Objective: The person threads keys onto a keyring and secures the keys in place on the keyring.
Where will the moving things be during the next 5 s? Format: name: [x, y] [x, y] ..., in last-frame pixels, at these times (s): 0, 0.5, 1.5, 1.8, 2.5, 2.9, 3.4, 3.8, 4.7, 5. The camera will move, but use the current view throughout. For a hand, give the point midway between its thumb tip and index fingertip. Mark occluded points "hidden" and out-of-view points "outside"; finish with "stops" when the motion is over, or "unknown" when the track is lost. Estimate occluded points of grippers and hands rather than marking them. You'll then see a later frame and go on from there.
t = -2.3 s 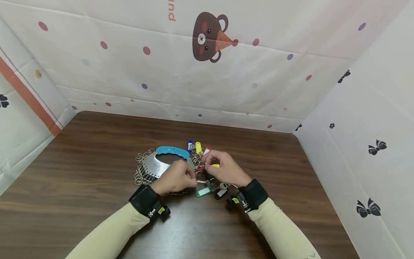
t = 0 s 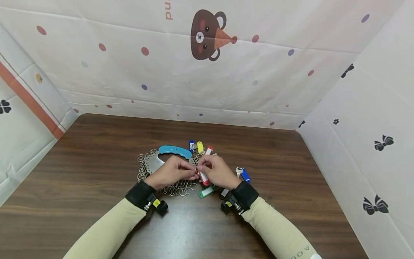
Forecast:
left hand: [196, 174] [196, 175] [197, 168] [197, 170] [199, 169] [197, 167] [198, 168] [197, 168] [196, 187] [197, 181]
right hand: [198, 170] [198, 170] [199, 172] [198, 172] [199, 171] [199, 172] [201, 172] [203, 173] [213, 181] [209, 181]

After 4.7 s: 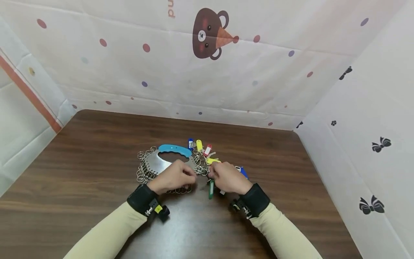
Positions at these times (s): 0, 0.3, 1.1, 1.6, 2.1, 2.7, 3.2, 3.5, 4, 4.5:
key with green tag: [211, 189] [210, 187] [202, 177] [203, 185] [202, 185] [200, 181] [201, 181] [202, 181] [202, 181] [203, 184]
left hand: [195, 185] [196, 179] [195, 178] [194, 177] [195, 176] [194, 169] [195, 174] [195, 177] [196, 178] [197, 180]
right hand: [212, 180] [208, 179] [202, 172] [201, 175] [199, 175] [198, 172] [199, 171] [198, 170] [199, 173] [201, 174]

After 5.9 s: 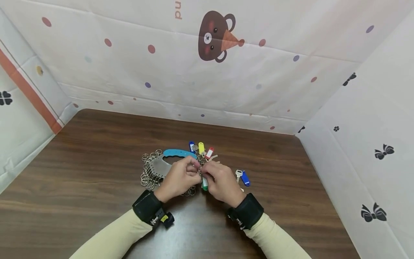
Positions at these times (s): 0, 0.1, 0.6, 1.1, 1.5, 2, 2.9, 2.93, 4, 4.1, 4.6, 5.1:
key with green tag: [204, 183] [204, 184] [205, 186] [205, 186] [205, 187] [206, 189] [203, 196] stops
key with blue tag: [244, 178] [244, 178] [244, 178] [244, 178] [244, 178] [244, 178] hidden hidden [226, 165] [222, 163] [206, 185] [203, 184]
left hand: [200, 174] [201, 175] [200, 171] [201, 174] [200, 175] [199, 175] [192, 171] [191, 171] [195, 195] [194, 186] [195, 180] [194, 182]
right hand: [202, 176] [203, 176] [203, 178] [203, 177] [203, 178] [203, 180] [222, 173] [226, 171] [228, 159] [221, 159] [199, 178] [198, 177]

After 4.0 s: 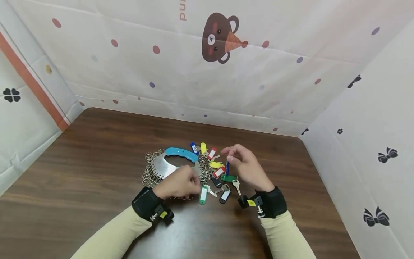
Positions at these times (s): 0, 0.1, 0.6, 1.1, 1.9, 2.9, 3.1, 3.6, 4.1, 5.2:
key with blue tag: [228, 165] [224, 164] [207, 185] [204, 184] [204, 184] [206, 190] [206, 191] [201, 189] stops
key with green tag: [230, 180] [230, 180] [230, 180] [230, 180] [230, 180] hidden hidden [230, 180] [227, 183] [214, 197]
left hand: [196, 194] [196, 186] [197, 180] [196, 182] [197, 175] [197, 175] [198, 176] [189, 181] [185, 196] [186, 198]
right hand: [229, 159] [223, 159] [201, 178] [200, 176] [199, 177] [199, 184] [199, 186] [237, 177] [236, 179] [208, 177]

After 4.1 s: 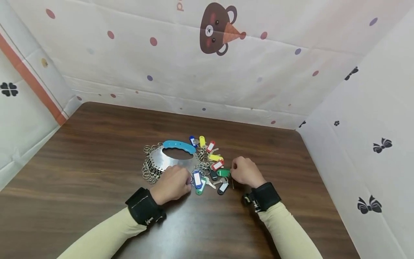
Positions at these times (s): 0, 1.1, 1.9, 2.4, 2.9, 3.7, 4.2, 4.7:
key with green tag: [225, 173] [210, 180] [205, 176] [205, 178] [206, 179] stops
left hand: [184, 188] [185, 190] [190, 175] [194, 175] [198, 176] [194, 171] stops
right hand: [234, 171] [207, 169] [197, 171] stops

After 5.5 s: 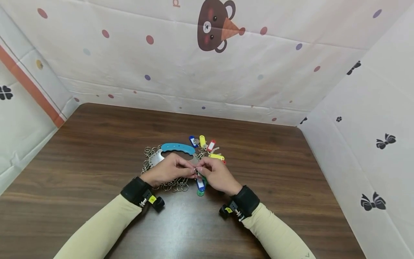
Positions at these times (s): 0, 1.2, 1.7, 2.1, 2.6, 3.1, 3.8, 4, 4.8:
key with green tag: [205, 183] [204, 184] [203, 183] [202, 183] [201, 184] [201, 188] [199, 196] stops
key with black tag: hidden hidden hidden hidden hidden hidden [223, 186] [223, 188] [211, 180]
left hand: [196, 173] [196, 176] [195, 170] [195, 173] [194, 172] [193, 173] [181, 194] [181, 195] [187, 186]
right hand: [197, 170] [197, 171] [196, 174] [195, 175] [195, 177] [194, 182] [230, 178] [228, 185] [208, 167]

